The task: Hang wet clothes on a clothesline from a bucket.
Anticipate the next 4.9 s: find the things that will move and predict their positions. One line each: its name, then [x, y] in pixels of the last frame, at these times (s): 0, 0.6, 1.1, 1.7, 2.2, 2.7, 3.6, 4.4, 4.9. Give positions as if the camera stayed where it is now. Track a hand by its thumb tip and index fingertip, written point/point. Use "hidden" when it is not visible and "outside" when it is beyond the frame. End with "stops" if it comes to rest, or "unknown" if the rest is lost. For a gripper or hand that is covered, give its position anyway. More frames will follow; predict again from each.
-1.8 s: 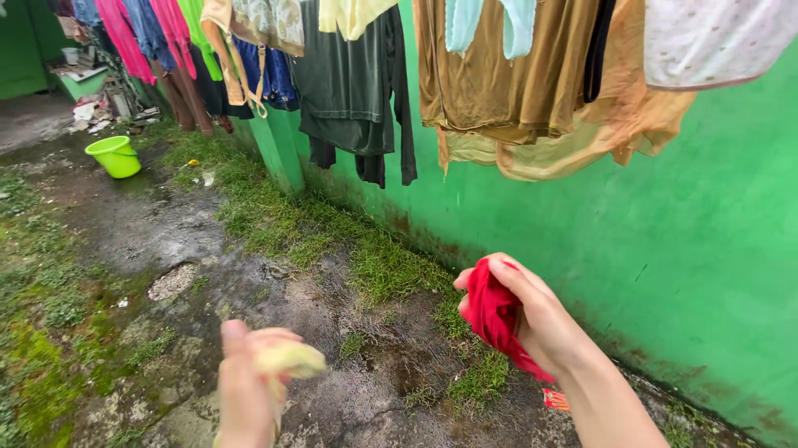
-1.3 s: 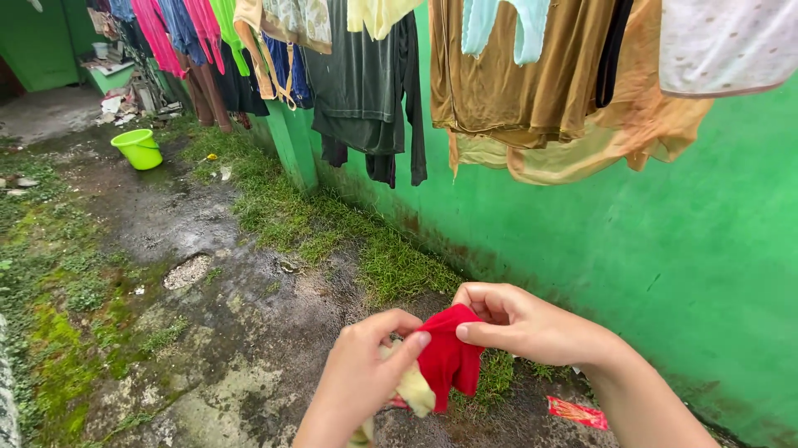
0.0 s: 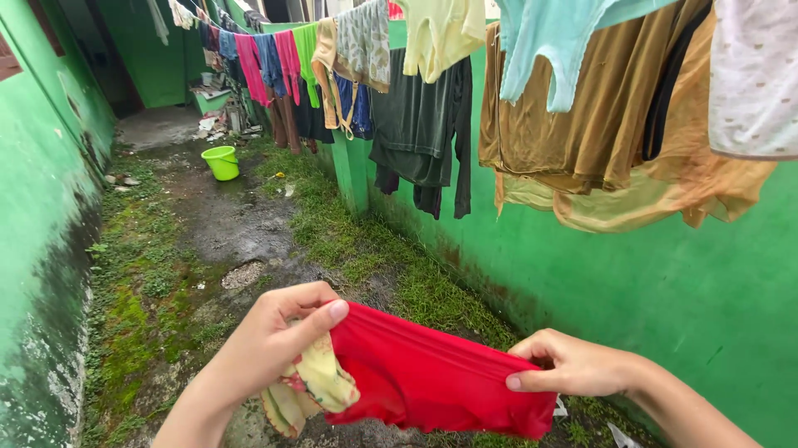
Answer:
red underwear: [436, 377] [374, 326] [340, 308] [384, 316] [504, 242] outside hidden outside hidden
yellow strawberry-print underwear: [312, 383] [353, 374] [293, 349] [225, 339] [336, 248] [550, 206] outside outside outside
left hand: [340, 311]/[341, 330] [370, 303]/[365, 256] [298, 267]/[291, 220] [242, 299]/[222, 261] [339, 200]/[342, 201] [618, 88]/[629, 90] outside unknown
right hand: [508, 387]/[505, 395] [386, 398]/[374, 365] unknown

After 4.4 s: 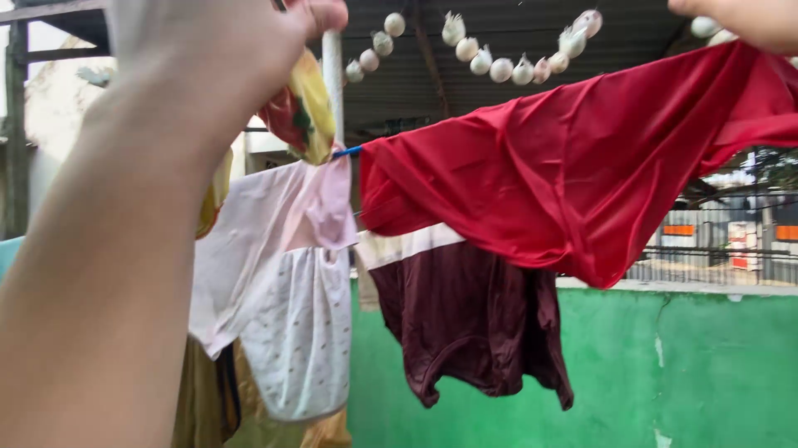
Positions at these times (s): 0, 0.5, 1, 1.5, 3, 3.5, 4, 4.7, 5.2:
red underwear: [561, 168] hidden hidden hidden hidden hidden hidden [705, 177] [705, 177]
yellow strawberry-print underwear: [299, 112] outside outside outside outside outside outside outside outside
left hand: [330, 37]/[303, 44] outside outside outside outside outside outside outside outside/[785, 276]
right hand: [713, 119]/[711, 110] outside outside outside outside outside outside outside outside

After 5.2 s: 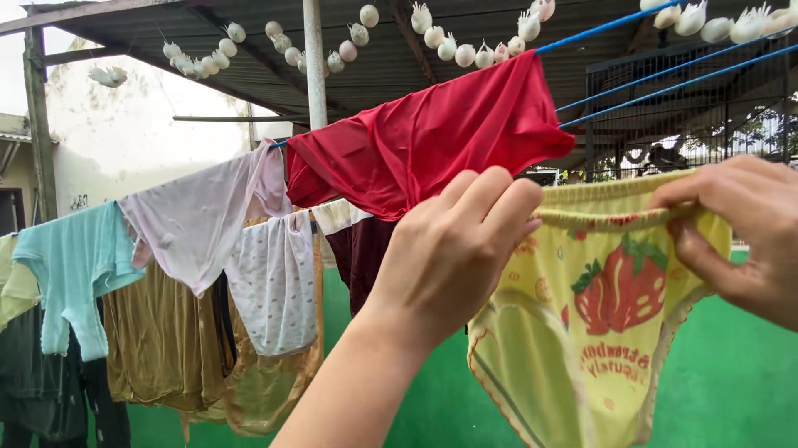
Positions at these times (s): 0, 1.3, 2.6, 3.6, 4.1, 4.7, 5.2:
yellow strawberry-print underwear: [592, 305] [605, 103] hidden hidden hidden hidden hidden
left hand: [534, 219]/[514, 207] [558, 15]/[548, 9] [370, 232]/[362, 203] outside outside outside outside
right hand: [674, 219]/[664, 197] outside unknown

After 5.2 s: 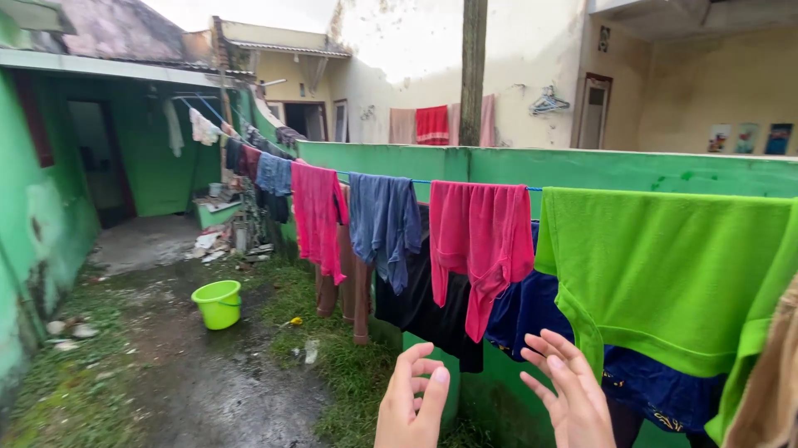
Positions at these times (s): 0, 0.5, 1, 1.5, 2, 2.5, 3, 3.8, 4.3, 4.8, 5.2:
pink tank top: [480, 243] [453, 229] [444, 203] [464, 203] [485, 214] [465, 226] stops
lime green tank top: [667, 280] [667, 280] [667, 280] [667, 280] [667, 280] [667, 280] [608, 240] [652, 251] [680, 260] [676, 264] [705, 261]
left hand: [442, 373]/[427, 343] [447, 244]/[436, 230] [492, 229]/[515, 229] [530, 219]/[525, 247] [527, 226]/[531, 248] [475, 221]/[453, 203] [642, 272]/[637, 238] [738, 300]/[720, 312] [741, 277]/[741, 280] [704, 228]/[736, 229] [710, 234]/[724, 245]
right hand: [558, 360]/[547, 335] [497, 277]/[534, 259] [457, 262]/[465, 265] [462, 278]/[476, 259] [501, 287]/[511, 287] [629, 350]/[639, 347] [683, 339]/outside [621, 361]/[627, 363] [656, 363]/[668, 362] [614, 354]/[650, 319] [653, 345]/[645, 341]

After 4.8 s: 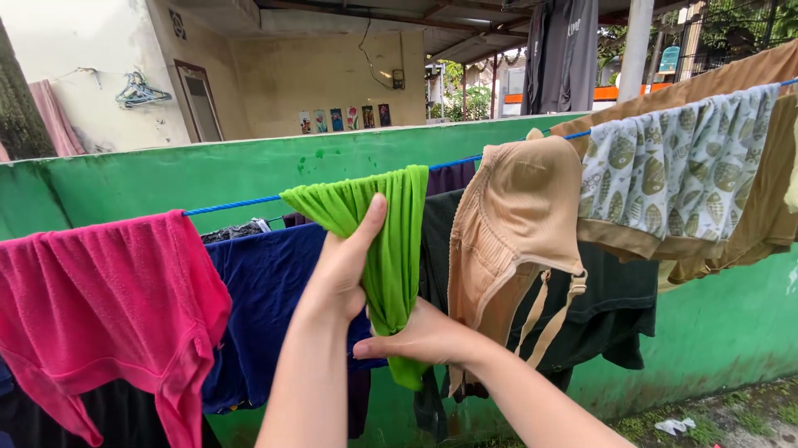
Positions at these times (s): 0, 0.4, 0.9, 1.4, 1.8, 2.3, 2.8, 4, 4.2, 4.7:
lime green tank top: [384, 243] [385, 228] [398, 254] [398, 254] [398, 254] [398, 254] [398, 254] [398, 254] [398, 254] hidden
slate blue shirt: outside outside outside outside outside outside outside [13, 324] outside [92, 342]
left hand: [379, 201]/[387, 193] [378, 204]/[383, 209] [143, 345]/[150, 341] outside outside outside [6, 328]/[14, 342] outside/[1, 365] outside outside
right hand: [360, 346]/[364, 294] [364, 310]/[357, 310] outside/[233, 427] outside/[78, 301] outside outside outside outside/[15, 436] outside [174, 347]/[187, 330]

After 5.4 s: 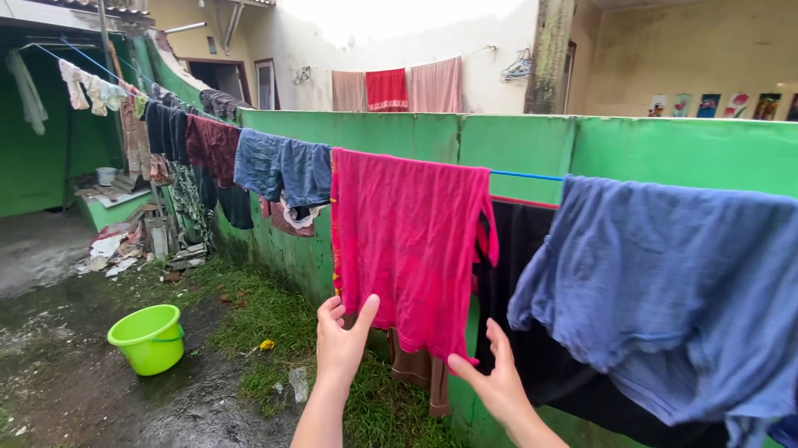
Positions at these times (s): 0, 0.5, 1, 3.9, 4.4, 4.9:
magenta shirt with yellow flower print: [409, 249] [412, 220] [415, 211] [415, 244] stops
black shirt: [536, 324] [536, 324] [536, 324] outside outside outside
left hand: [374, 300]/[335, 298] [426, 278]/[393, 248] [429, 273]/[427, 258] [579, 395]/[543, 353] [591, 411]/[573, 369] [665, 397]/[656, 370]
right hand: [456, 362]/[492, 325] [387, 325]/[406, 291] [362, 295]/[378, 295] unknown

